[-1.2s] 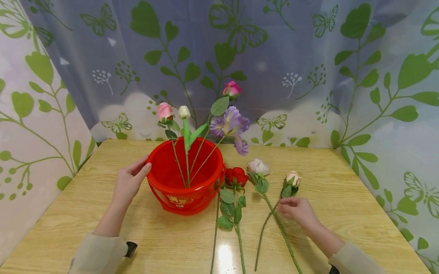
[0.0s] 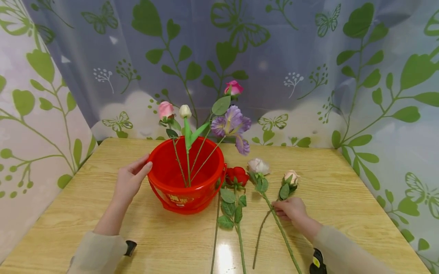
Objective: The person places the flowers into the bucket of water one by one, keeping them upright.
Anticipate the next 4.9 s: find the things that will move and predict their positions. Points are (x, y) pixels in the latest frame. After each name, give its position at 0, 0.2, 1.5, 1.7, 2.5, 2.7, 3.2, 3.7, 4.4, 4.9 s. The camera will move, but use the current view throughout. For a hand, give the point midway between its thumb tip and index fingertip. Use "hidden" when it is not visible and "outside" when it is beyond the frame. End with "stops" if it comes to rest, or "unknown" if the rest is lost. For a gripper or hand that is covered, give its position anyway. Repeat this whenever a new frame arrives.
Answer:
peach rose: (272, 209) (271, 209) (277, 191) (278, 188) (275, 140) (268, 122) (236, 128) (213, 143) (202, 151) (201, 151)
right hand: (270, 202) (270, 202) (271, 180) (273, 174) (275, 126) (268, 113) (238, 117) (213, 137) (202, 149) (202, 150)

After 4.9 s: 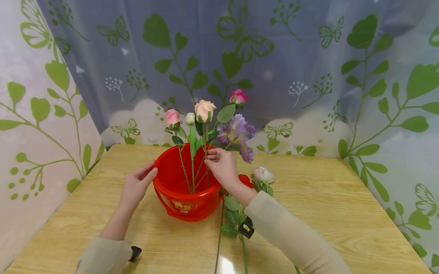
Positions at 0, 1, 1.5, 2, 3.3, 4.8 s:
white rose: (263, 178) (263, 178) (263, 178) (263, 178) (274, 212) (284, 188)
right hand: (206, 156) (221, 162) (245, 177) (262, 188) (269, 207) (279, 178)

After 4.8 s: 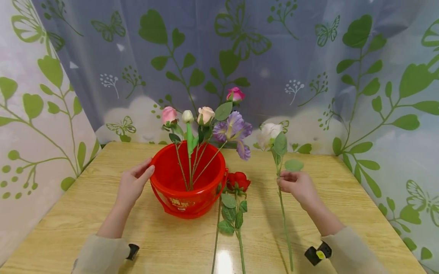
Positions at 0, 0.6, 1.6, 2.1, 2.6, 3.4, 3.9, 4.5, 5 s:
white rose: (280, 185) (274, 163) (251, 116) (222, 143) (214, 153) (210, 154) stops
right hand: (275, 175) (271, 153) (250, 115) (222, 136) (214, 148) (213, 152) (224, 162) (235, 188) (238, 211)

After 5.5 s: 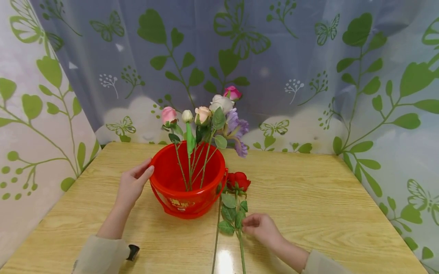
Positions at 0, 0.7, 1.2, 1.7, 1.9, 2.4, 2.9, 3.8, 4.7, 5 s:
open red rose with leafy stem: (237, 219) (237, 219) (237, 219) (238, 217) (240, 215) (247, 205) (258, 188) (255, 130) (213, 141) (207, 148)
right hand: (241, 222) (240, 225) (237, 224) (239, 222) (240, 221) (245, 211) (254, 193) (245, 140) (209, 146) (206, 155)

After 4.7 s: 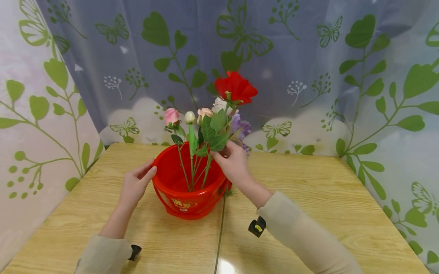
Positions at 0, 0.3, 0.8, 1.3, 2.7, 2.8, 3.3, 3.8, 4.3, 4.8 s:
open red rose with leafy stem: (215, 142) (209, 149) (204, 156) (192, 156) stops
right hand: (212, 147) (208, 156) (205, 164) (200, 167) (228, 193) (228, 197) (230, 205) (225, 208) (219, 212) (227, 206)

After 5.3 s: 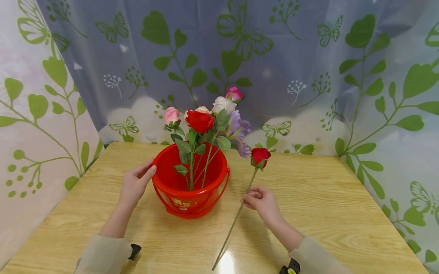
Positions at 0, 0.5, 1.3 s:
red rosebud with bare stem: (245, 199) (258, 171) (239, 132)
right hand: (244, 190) (257, 165) (238, 128)

